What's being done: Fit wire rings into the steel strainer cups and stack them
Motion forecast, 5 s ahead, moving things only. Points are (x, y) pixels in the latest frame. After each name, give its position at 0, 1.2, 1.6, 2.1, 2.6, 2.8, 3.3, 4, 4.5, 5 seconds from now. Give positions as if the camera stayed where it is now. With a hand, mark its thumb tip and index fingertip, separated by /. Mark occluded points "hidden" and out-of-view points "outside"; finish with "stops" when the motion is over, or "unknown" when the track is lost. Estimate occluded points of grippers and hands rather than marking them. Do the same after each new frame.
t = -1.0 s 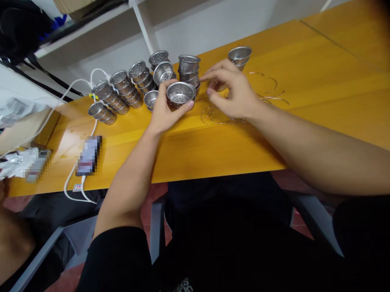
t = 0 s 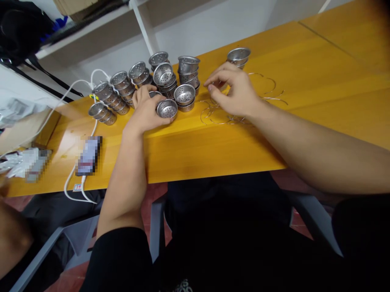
steel strainer cup: (220, 84) (219, 81) (213, 61) (188, 99) (187, 98) (185, 98) (177, 96) (176, 94) (179, 96) (179, 91)
thin wire ring: hidden hidden hidden hidden hidden (231, 106) (228, 95) (222, 70) (207, 79) (209, 89)
left hand: (175, 119)/(166, 102) (178, 107)/(172, 104) (189, 108)/(181, 83) (196, 116)/(186, 87) (193, 118)/(183, 88) (193, 118)/(183, 87) (189, 113)/(174, 78) (189, 113)/(169, 79) (192, 111)/(178, 84) (188, 111)/(174, 74)
right hand: (200, 87)/(200, 89) (226, 87)/(222, 81) (213, 76)/(215, 73) (237, 104)/(227, 98) (229, 104)/(235, 107) (239, 105)/(239, 111) (236, 97)/(230, 95) (221, 75)/(217, 75) (203, 87)/(208, 83) (209, 94)/(202, 93)

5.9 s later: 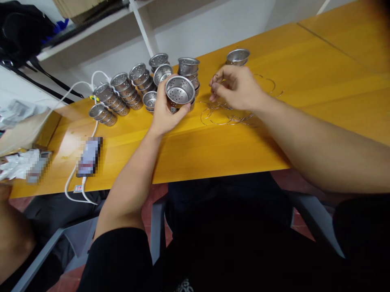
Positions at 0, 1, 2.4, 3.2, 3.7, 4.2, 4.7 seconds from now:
steel strainer cup: (180, 92) (180, 99) (181, 98) (186, 98) (192, 100) (187, 100) (189, 102)
thin wire ring: (211, 83) (214, 66) (210, 76) (197, 86) (199, 90) (195, 95) (195, 100)
left hand: (188, 109)/(176, 76) (191, 116)/(180, 86) (193, 114)/(181, 84) (196, 112)/(187, 84) (202, 120)/(191, 86) (195, 115)/(191, 91) (196, 117)/(191, 87)
right hand: (200, 87)/(210, 89) (202, 79)/(213, 73) (204, 82)/(207, 80) (189, 94)/(199, 92) (187, 95)/(201, 94) (192, 105)/(197, 100) (192, 112)/(204, 97)

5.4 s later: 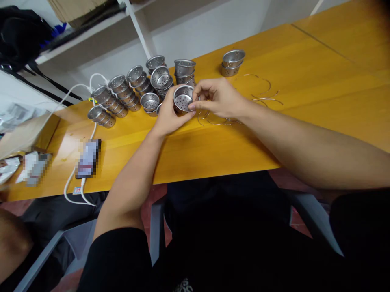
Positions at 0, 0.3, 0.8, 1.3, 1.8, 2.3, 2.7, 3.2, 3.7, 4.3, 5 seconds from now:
steel strainer cup: (184, 100) (184, 100) (184, 102) (184, 101) (184, 100) (183, 99) (180, 98) (162, 89) (158, 101) (162, 106) (163, 105)
left hand: (191, 116)/(184, 86) (192, 116)/(185, 88) (192, 117)/(186, 90) (193, 116)/(187, 90) (192, 116)/(186, 89) (192, 115)/(185, 87) (189, 114)/(180, 83) (173, 101)/(154, 72) (167, 113)/(157, 91) (167, 114)/(165, 98) (166, 95)/(162, 92)
right hand: (183, 111)/(194, 103) (185, 114)/(191, 107) (186, 111)/(192, 104) (187, 110)/(192, 104) (186, 110)/(192, 103) (186, 109)/(189, 100) (187, 112)/(187, 105) (194, 93)/(191, 81) (195, 94)/(197, 90) (202, 88)/(201, 87) (230, 78)/(234, 61)

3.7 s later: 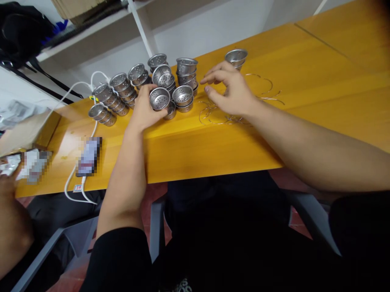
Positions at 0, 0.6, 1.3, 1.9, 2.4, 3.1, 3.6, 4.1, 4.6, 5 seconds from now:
steel strainer cup: (160, 100) (164, 105) stops
steel strainer cup: (236, 57) (236, 57) (235, 58) (217, 53) (190, 88) (189, 91) (215, 63) (230, 72) stops
steel strainer cup: (237, 67) (233, 68) (231, 69) (210, 69) (185, 102) (185, 104) (189, 100) (161, 83) (155, 83) (182, 92)
left hand: (168, 112)/(159, 89) (168, 113)/(166, 97) (167, 94)/(163, 91) (187, 102)/(175, 78) (202, 110)/(189, 87) (202, 111)/(193, 91) (195, 117)/(188, 84) (172, 94)/(154, 74) (165, 92)/(146, 73) (189, 108)/(175, 81)
right hand: (197, 93)/(199, 89) (204, 87)/(203, 86) (232, 77)/(237, 60) (209, 71)/(225, 68) (189, 109)/(201, 98) (190, 110)/(202, 100) (206, 78)/(220, 73) (229, 80)/(233, 76) (220, 110)/(222, 104) (225, 105)/(224, 108)

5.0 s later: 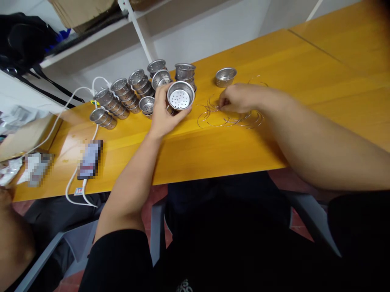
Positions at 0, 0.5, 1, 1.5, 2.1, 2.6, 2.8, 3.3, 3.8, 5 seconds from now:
steel strainer cup: (180, 97) (208, 119) (210, 95) (209, 97) (205, 92) stops
thin wire ring: (216, 108) (224, 97) (225, 75) (218, 72) (212, 68) (211, 76) (214, 72) (213, 72) (210, 81) (210, 82)
left hand: (187, 112)/(174, 85) (213, 134)/(208, 111) (218, 101)/(208, 83) (219, 106)/(210, 86) (217, 98)/(204, 75) (217, 103)/(202, 78) stops
right hand: (224, 108)/(222, 111) (228, 101)/(225, 102) (231, 82)/(223, 79) (218, 77)/(213, 78) (213, 74)/(210, 74) (200, 80)/(206, 79) (203, 78)/(208, 77) (206, 72)/(211, 73) (213, 84)/(208, 85) (208, 86)/(209, 88)

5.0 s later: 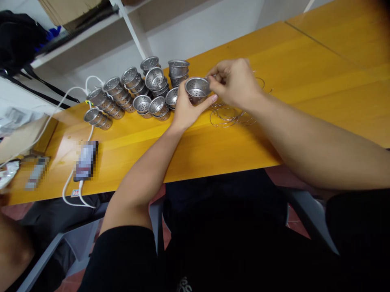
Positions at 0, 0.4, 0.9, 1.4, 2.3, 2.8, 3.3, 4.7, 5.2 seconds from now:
steel strainer cup: (197, 90) (198, 90) (199, 92) (202, 96) (200, 95) (199, 93) (198, 91) (221, 64) (197, 96)
thin wire ring: (205, 79) (205, 79) (206, 83) (207, 96) (205, 96) (203, 96) (202, 90) hidden hidden
left hand: (211, 99)/(196, 72) (211, 99)/(197, 75) (210, 97)/(203, 77) (213, 108)/(209, 86) (211, 106)/(203, 80) (209, 104)/(200, 80) (211, 99)/(201, 75) (219, 112)/(216, 95) (233, 134)/(238, 118)
right hand: (203, 83)/(204, 85) (206, 82)/(203, 85) (197, 82)/(197, 80) (207, 110)/(199, 100) (204, 104)/(211, 93) (200, 104)/(209, 93) (198, 99)/(205, 88) (205, 81)/(218, 73) (195, 111)/(200, 101)

